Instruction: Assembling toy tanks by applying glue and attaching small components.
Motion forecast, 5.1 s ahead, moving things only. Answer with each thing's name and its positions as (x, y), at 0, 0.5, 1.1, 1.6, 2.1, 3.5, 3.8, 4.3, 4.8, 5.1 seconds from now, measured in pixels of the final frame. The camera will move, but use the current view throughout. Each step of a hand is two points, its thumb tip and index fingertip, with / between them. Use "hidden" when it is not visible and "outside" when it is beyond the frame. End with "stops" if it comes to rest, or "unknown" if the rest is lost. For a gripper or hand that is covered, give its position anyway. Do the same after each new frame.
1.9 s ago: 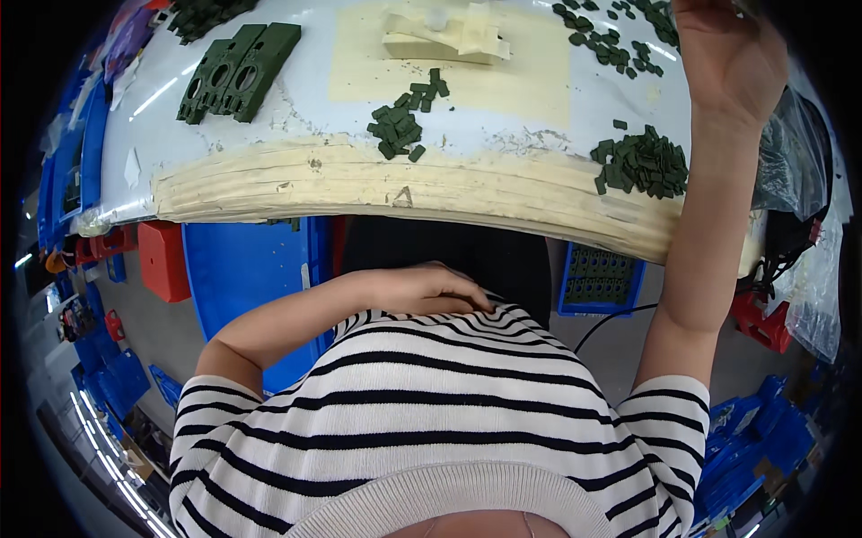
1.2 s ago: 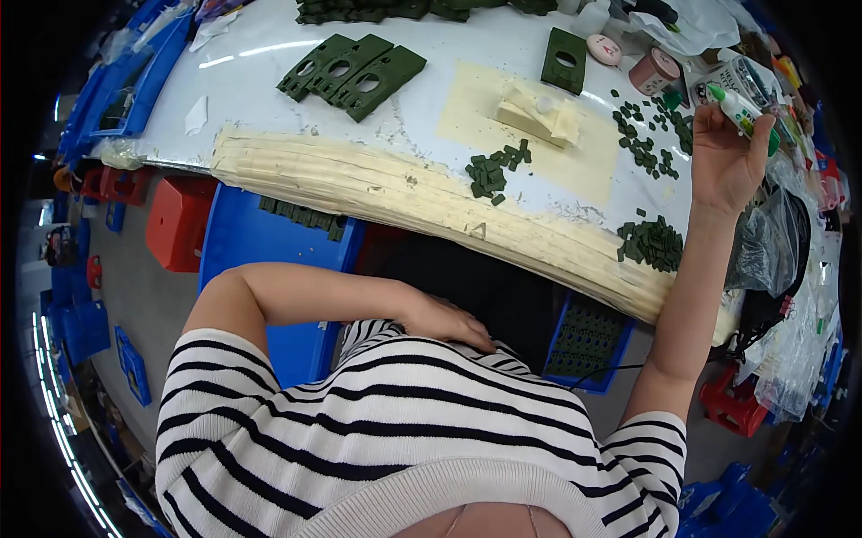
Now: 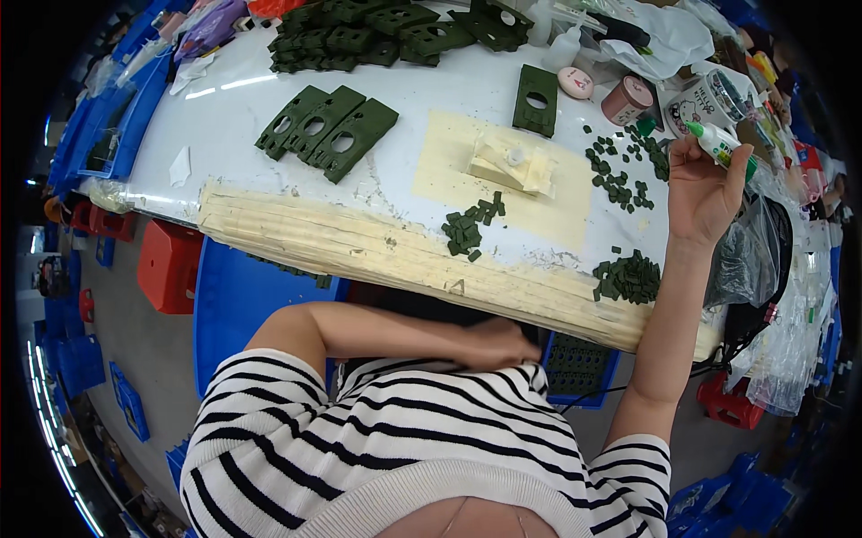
white and green glue bottle: (721, 147) (721, 154) (713, 149) (699, 120) (634, 125) (626, 134) (626, 139) (630, 136) (630, 136) (636, 132)
green toy tank hull: (501, 20) (501, 20) (504, 21) (552, 60) (518, 93) (519, 170) (522, 162) stops
left hand: (514, 375)/(513, 372) (396, 279)/(423, 266) (486, 47)/(482, 30) (521, 109)/(515, 83) (481, 72)/(536, 98) (518, 113)/(568, 138) (511, 104)/(563, 129) (511, 107)/(564, 125) (504, 97)/(560, 127) (509, 100)/(560, 126)
right hand: (748, 153)/(722, 125) (751, 163)/(721, 136) (740, 155)/(714, 132) (745, 119)/(701, 98) (711, 137)/(623, 103) (654, 137)/(622, 111) (650, 141)/(619, 113) (661, 137)/(624, 112) (661, 140)/(621, 111) (671, 134)/(636, 108)

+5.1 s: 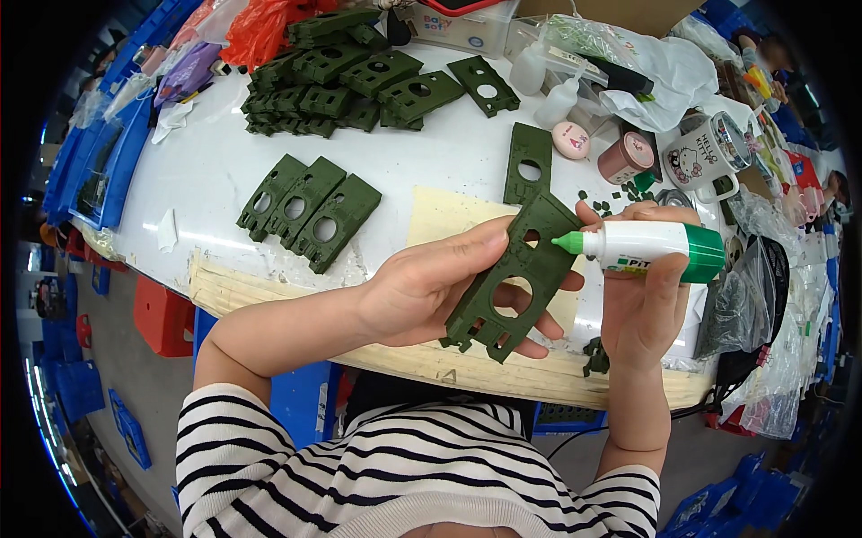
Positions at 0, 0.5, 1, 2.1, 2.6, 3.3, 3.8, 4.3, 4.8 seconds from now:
white and green glue bottle: (642, 247) (648, 235) (643, 245) (638, 249) (625, 250) stops
right hand: (681, 262)/(645, 210) (684, 248)/(650, 205) (685, 257)/(641, 210) (676, 262)/(636, 214) (646, 263)/(625, 215) (639, 254)/(618, 215) (640, 253)/(616, 217) (640, 254)/(617, 218) (651, 250)/(622, 217)

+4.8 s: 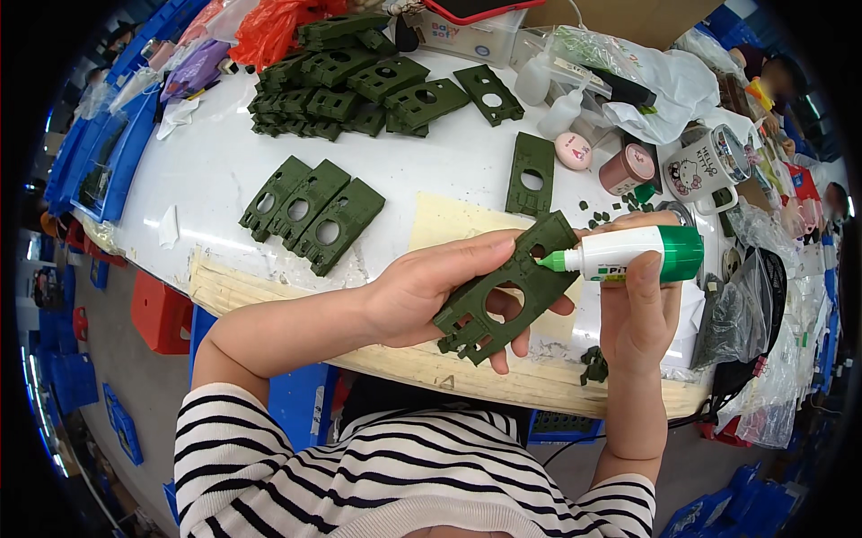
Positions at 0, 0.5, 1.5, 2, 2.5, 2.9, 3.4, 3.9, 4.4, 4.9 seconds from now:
white and green glue bottle: (622, 254) (622, 255) (653, 256) (638, 256) (629, 263) (604, 271) stops
green toy tank hull: (508, 288) (510, 279) (514, 260) (516, 271) (514, 215) stops
right hand: (650, 260)/(622, 228) (644, 263)/(619, 234) (696, 269)/(652, 223) (673, 268)/(639, 223) (663, 280)/(625, 228) (620, 291)/(606, 232) unknown

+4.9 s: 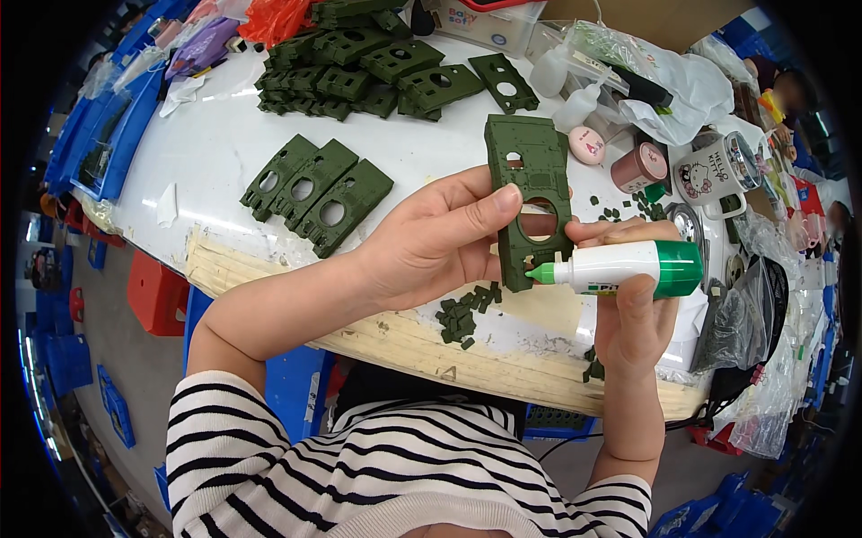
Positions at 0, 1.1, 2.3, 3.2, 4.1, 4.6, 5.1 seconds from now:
white and green glue bottle: (616, 268) (656, 260) (649, 258) hidden (670, 243) (663, 243) (659, 241)
green toy tank hull: (529, 202) (534, 206) hidden hidden (519, 168) (386, 245) (383, 227)
right hand: (640, 284)/(614, 233) (693, 267)/(657, 231) (681, 264)/(653, 230) unknown

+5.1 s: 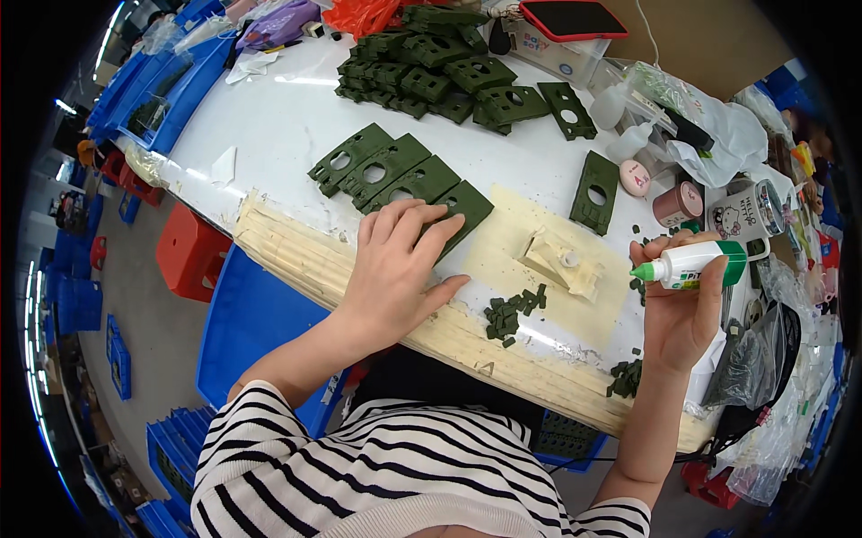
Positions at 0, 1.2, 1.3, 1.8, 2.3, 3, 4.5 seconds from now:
white and green glue bottle: (691, 265) (716, 270) (711, 269) (685, 263) stops
green toy tank hull: (453, 219) (399, 175) stops
green toy tank hull: (512, 102) (601, 197) (603, 235) hidden hidden (591, 247) (590, 245)
left hand: (455, 277)/(459, 220) (564, 219)/(597, 169) (562, 260)/(594, 211) unknown
right hand: (726, 259)/(691, 247) (742, 281)/(719, 246) (734, 282)/(716, 246) (703, 269)/(691, 242) (701, 267)/(691, 242) (714, 270)/(693, 243) (713, 269)/(691, 244)

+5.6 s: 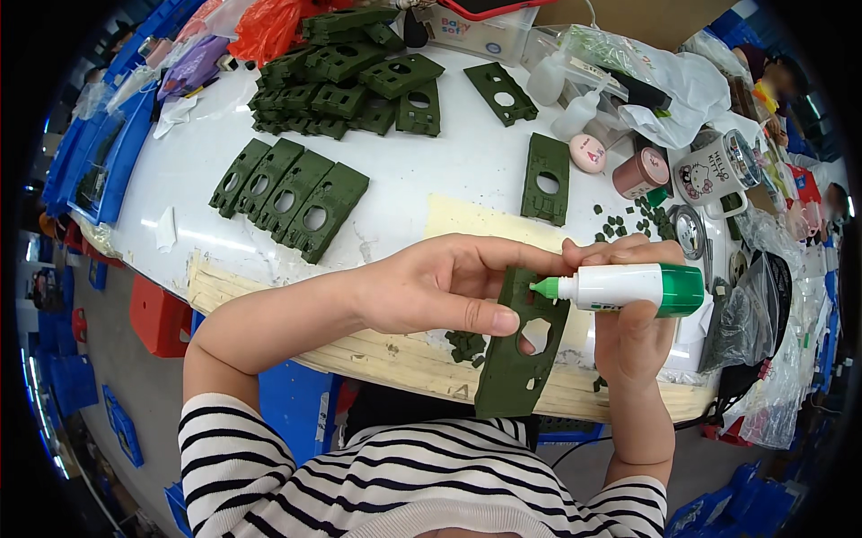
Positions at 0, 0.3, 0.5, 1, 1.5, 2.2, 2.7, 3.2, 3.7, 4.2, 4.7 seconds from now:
white and green glue bottle: (620, 288) (617, 289) (617, 290) (616, 291) (619, 290) (613, 292) (649, 277) (648, 273) (646, 274) (651, 272) (643, 281)

